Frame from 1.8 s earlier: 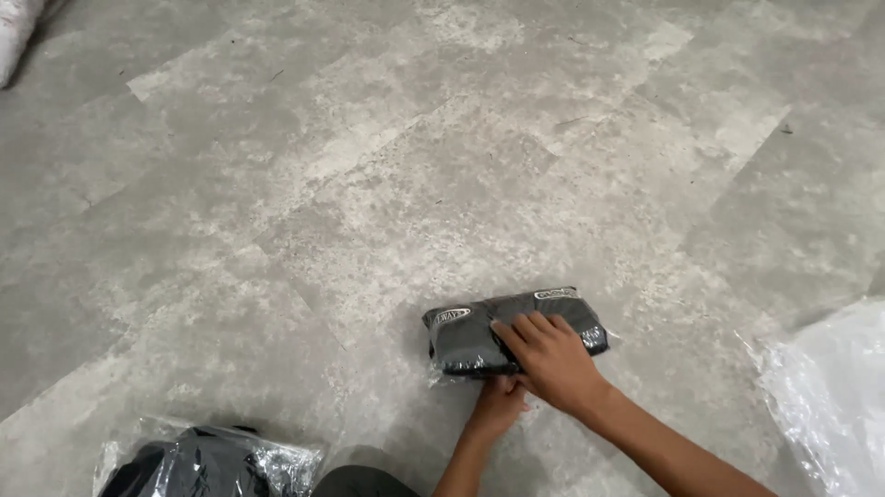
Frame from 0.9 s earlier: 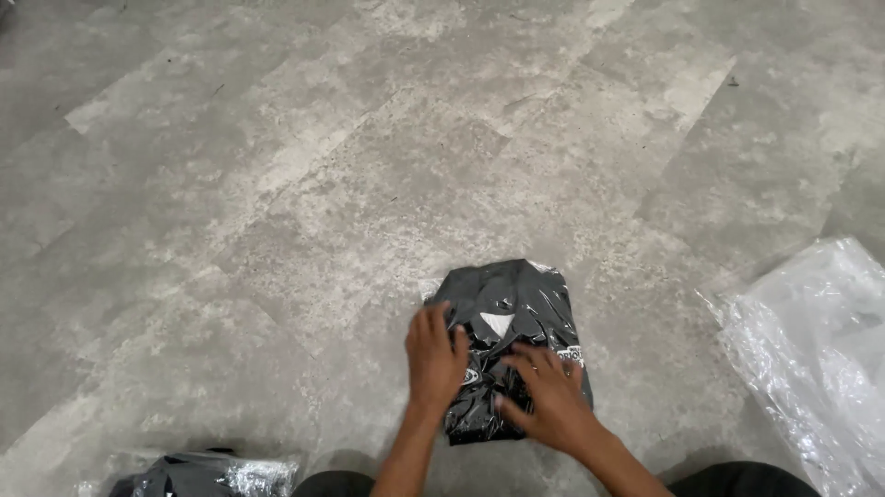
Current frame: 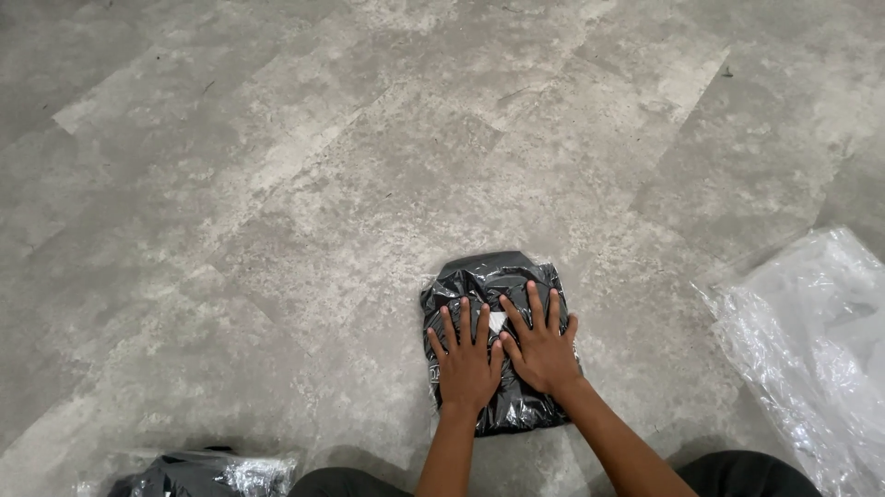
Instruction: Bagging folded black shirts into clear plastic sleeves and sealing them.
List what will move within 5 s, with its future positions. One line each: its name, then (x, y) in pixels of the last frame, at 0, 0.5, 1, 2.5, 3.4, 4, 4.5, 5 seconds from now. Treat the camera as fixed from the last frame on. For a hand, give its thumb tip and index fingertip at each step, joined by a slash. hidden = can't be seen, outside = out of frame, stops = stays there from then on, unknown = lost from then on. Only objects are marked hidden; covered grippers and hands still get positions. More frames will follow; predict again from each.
black shirt in sealed clear sleeve: (499, 344) (493, 352) (453, 384) outside outside outside outside (159, 473)
stack of bagged black shirts: (196, 476) (196, 476) (196, 476) (196, 476) (196, 476) outside outside (189, 462)
left hand: (499, 344)/(483, 307) (435, 352)/(403, 344) (388, 352)/(383, 355) outside outside outside outside outside
right hand: (502, 337)/(507, 298) (537, 325)/(576, 304) (507, 342)/(518, 334) outside outside outside outside/(170, 489) (166, 462)/(176, 399)

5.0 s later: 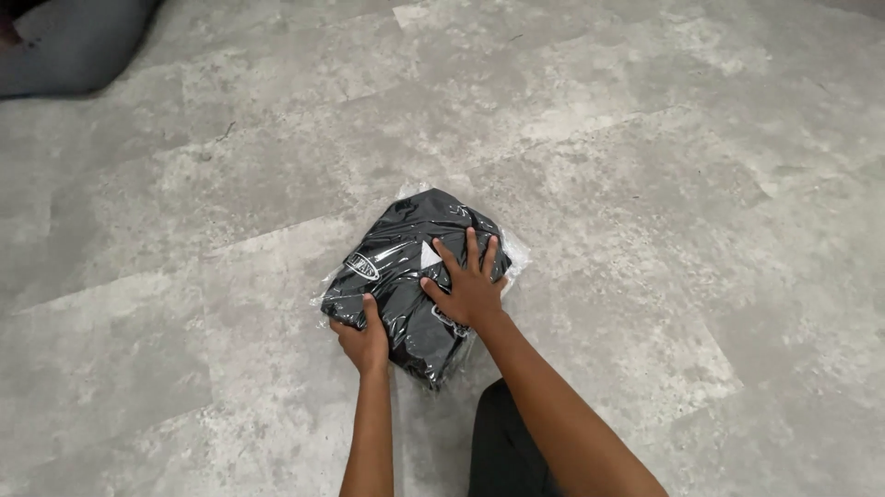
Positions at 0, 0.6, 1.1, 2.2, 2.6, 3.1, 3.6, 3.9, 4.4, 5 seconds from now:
black shirt in sealed clear sleeve: (418, 284) (465, 245) stops
stack of bagged black shirts: (423, 291) (455, 286) hidden hidden hidden hidden hidden hidden hidden hidden
folded black collared shirt: hidden hidden outside outside outside outside outside outside outside (832, 403)
left hand: (370, 289)/(337, 309) (487, 314)/(471, 287) outside outside outside outside outside outside outside (751, 354)/(721, 311)
right hand: (423, 280)/(437, 243) (618, 357)/(617, 315) outside outside outside outside outside outside outside (869, 418)/(881, 408)

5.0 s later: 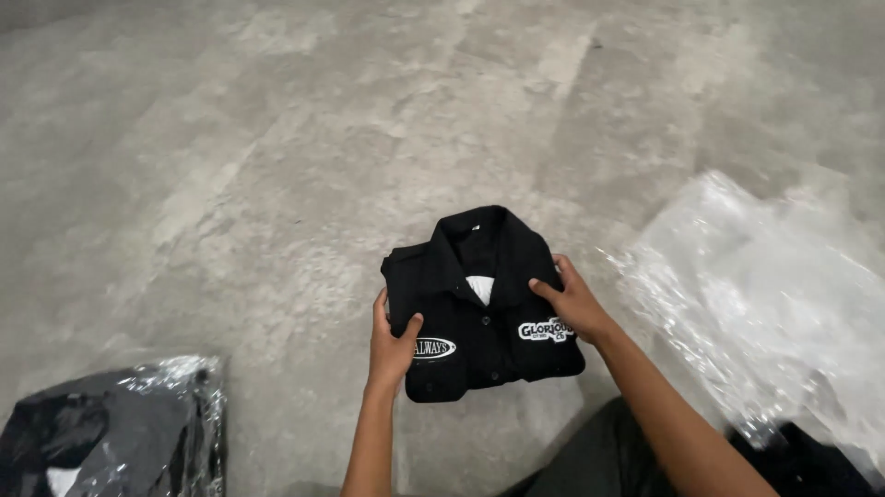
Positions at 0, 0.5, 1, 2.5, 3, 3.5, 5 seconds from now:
folded black collared shirt: (481, 311) (408, 311) (417, 313) (429, 298) stops
clear plastic sleeve: (754, 304) (754, 304) (754, 304) (737, 298) (617, 271) (443, 273) (348, 330)
left hand: (421, 311)/(389, 284) (397, 313)/(376, 279) (407, 319)/(381, 284) (675, 270)/(641, 241) (555, 252)/(541, 245) (363, 286)/(358, 270) (344, 326)/(336, 298)
right hand: (529, 282)/(534, 265) (415, 303)/(433, 261) (418, 309)/(436, 266) (808, 293)/(808, 300) (713, 285)/(707, 284) (527, 267)/(548, 257) (398, 276)/(407, 288)

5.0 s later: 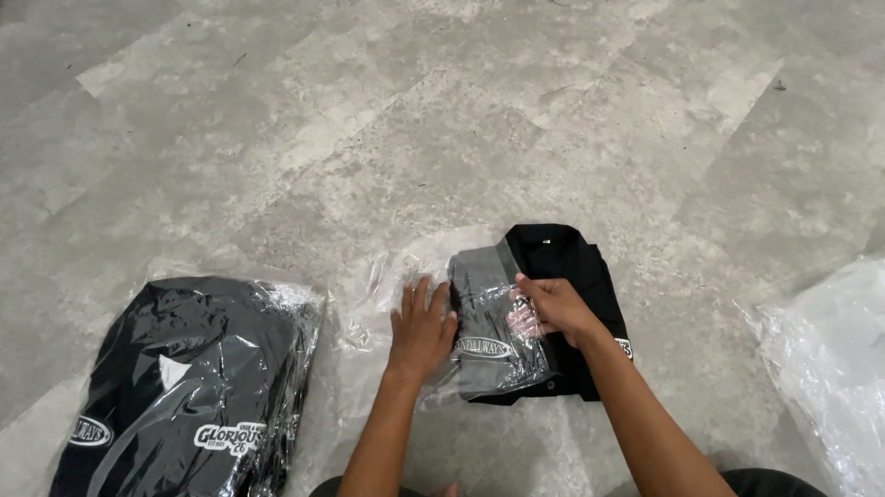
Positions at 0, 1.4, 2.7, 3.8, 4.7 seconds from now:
folded black collared shirt: (539, 315) (639, 200) (589, 262) (633, 294) (538, 398)
clear plastic sleeve: (442, 318) (447, 306) (446, 298) (431, 281) (438, 263)
left hand: (452, 315)/(446, 284) (457, 316)/(452, 281) (524, 332)/(541, 305) (464, 347)/(465, 336) (464, 333)/(474, 308)
right hand: (517, 279)/(518, 292) (662, 248)/(684, 246) (570, 268)/(603, 237) (636, 312)/(652, 264) (578, 413)/(554, 379)

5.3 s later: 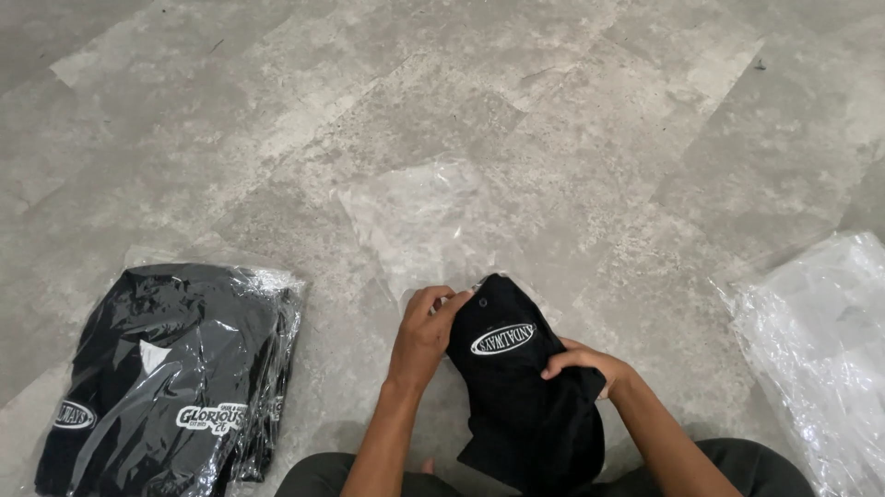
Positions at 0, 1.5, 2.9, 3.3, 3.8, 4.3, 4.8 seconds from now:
folded black collared shirt: (526, 380) (503, 305) (509, 270) (520, 271) (540, 271) (520, 249) (524, 236)
clear plastic sleeve: (422, 242) (473, 233) (490, 213) (501, 228) (511, 232) (518, 234) (525, 230)
left hand: (455, 305)/(474, 288) (467, 313)/(484, 297) (450, 295)/(427, 279) (468, 313)/(470, 298) (495, 326)/(497, 313) (474, 321)/(464, 309) (496, 322)/(484, 314)
right hand: (548, 382)/(531, 344) (503, 318)/(514, 297) (509, 281)/(515, 270) (518, 268)/(542, 255) (536, 278)/(570, 239) (534, 263)/(567, 235) (510, 278)/(542, 237)

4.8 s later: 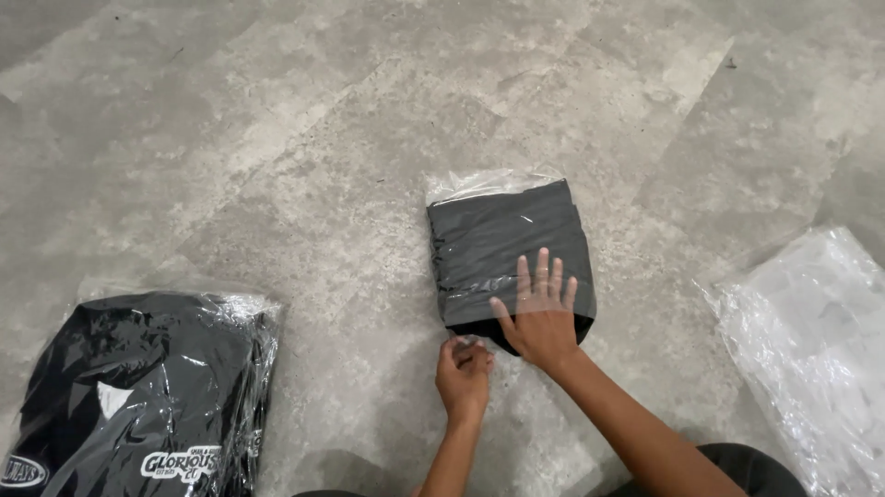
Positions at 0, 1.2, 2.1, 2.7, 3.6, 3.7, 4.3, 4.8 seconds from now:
folded black collared shirt: (509, 262) (491, 219) (492, 235) stops
clear plastic sleeve: (509, 251) (488, 236) (481, 240) (477, 250) stops
left hand: (483, 349)/(470, 341) (461, 336)/(455, 331) (437, 329)/(445, 321) (432, 358)/(434, 343) (430, 351)/(433, 341) (436, 352)/(434, 350) (433, 319)/(413, 324) (413, 326)/(413, 326)
right hand: (495, 303)/(528, 259) (447, 277)/(465, 226) (556, 303)/(548, 294) (558, 327)/(557, 320) (572, 330)/(572, 328) (574, 332)/(573, 334) (567, 307)/(571, 312) (563, 296)/(560, 303)

